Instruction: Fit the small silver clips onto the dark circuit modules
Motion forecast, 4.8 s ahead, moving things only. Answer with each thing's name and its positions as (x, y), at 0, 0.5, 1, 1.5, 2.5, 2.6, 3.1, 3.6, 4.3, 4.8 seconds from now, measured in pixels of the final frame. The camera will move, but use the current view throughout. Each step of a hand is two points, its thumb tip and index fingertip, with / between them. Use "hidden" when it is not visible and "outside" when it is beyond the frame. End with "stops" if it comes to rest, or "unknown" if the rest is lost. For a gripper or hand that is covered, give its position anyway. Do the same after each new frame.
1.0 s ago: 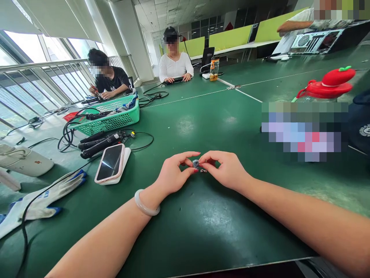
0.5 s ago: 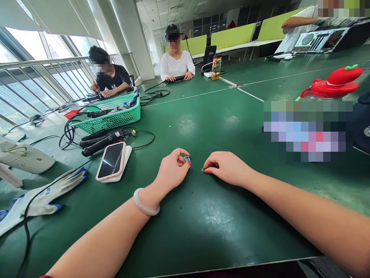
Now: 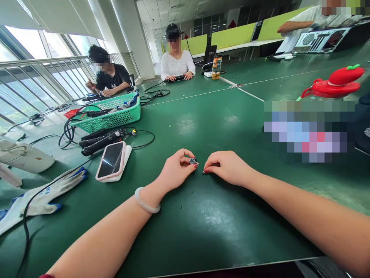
dark circuit module: (193, 161) (193, 162) (194, 163) (192, 162) (192, 162) (192, 162) (196, 167) (196, 168) (192, 160) (195, 164)
left hand: (197, 166)/(194, 159) (196, 166)/(196, 157) (198, 166)/(198, 161) (196, 166)/(197, 161) (196, 166)/(195, 161) (195, 166)/(196, 160) (202, 175)/(199, 166) (203, 177)/(199, 169) (195, 164)/(194, 156) (202, 171)/(196, 164)
right hand: (206, 168)/(206, 173) (208, 163)/(207, 169) (209, 168)/(210, 173) (208, 168)/(206, 174) (201, 169)/(204, 172) (202, 168)/(205, 171) (201, 165)/(201, 169) (200, 167)/(201, 169) (198, 176)/(194, 173) (203, 163)/(201, 166)

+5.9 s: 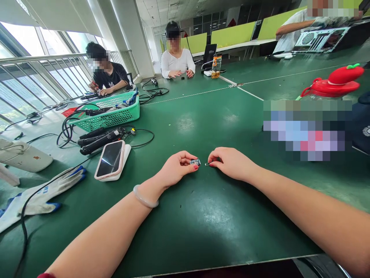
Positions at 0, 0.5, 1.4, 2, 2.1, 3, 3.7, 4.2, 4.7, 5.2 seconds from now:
left hand: (200, 168)/(197, 161) (201, 170)/(198, 163) (200, 170)/(198, 163) (200, 173)/(197, 165) (202, 175)/(198, 165) (199, 167)/(199, 160) (157, 151)/(161, 147) (149, 151)/(150, 150) (186, 152)/(191, 148) (189, 156)/(193, 156)
right hand: (211, 162)/(211, 165) (210, 162)/(211, 167) (207, 162)/(208, 167) (213, 160)/(213, 165) (211, 159)/(210, 164) (200, 165)/(201, 164) (204, 156)/(206, 160) (208, 155)/(208, 160) (200, 170)/(197, 163) (202, 167)/(201, 171)

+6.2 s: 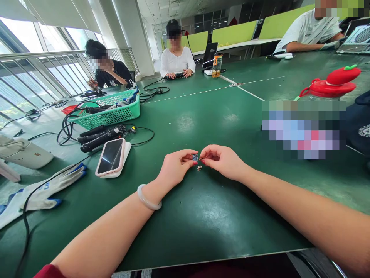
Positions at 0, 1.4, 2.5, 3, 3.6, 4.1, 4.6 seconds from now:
right hand: (202, 162)/(201, 160) (201, 166)/(201, 170) stops

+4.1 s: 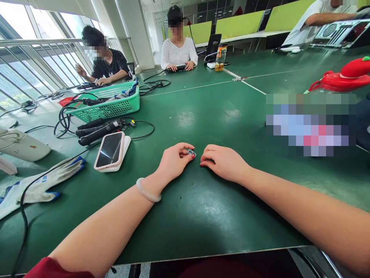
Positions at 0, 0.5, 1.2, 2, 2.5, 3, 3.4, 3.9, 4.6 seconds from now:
right hand: (200, 162)/(202, 165) (201, 157)/(204, 163) (204, 158)/(202, 160) (203, 161)/(201, 165) (215, 157)/(214, 161) (204, 162)/(203, 165) (203, 160)/(203, 164) stops

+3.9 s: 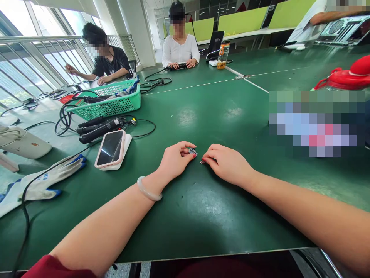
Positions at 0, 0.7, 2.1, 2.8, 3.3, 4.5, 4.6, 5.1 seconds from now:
left hand: (195, 155)/(195, 149) (196, 155)/(195, 148) (193, 150)/(188, 142) (202, 155)/(198, 149) (203, 157)/(198, 149) (199, 156)/(196, 149) (199, 157)/(196, 149) (203, 161)/(196, 154)
right hand: (205, 159)/(204, 163) (202, 159)/(205, 161) (195, 165)/(188, 160) (205, 151)/(201, 149) (206, 152)/(198, 148) (208, 158)/(208, 164) (206, 163)/(210, 166) (213, 158)/(215, 163)

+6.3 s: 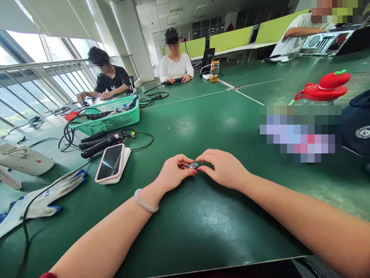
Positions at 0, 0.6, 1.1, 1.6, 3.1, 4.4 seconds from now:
left hand: (198, 173)/(194, 165) (199, 168)/(202, 161) (151, 159)/(157, 155) (144, 157)/(147, 157) (186, 163)/(192, 156) (193, 169)/(198, 156)
right hand: (199, 167)/(197, 164) (193, 173)/(200, 170) (200, 162)/(202, 165) (203, 160)/(204, 166) (195, 172)/(198, 171) (197, 166)/(196, 167)

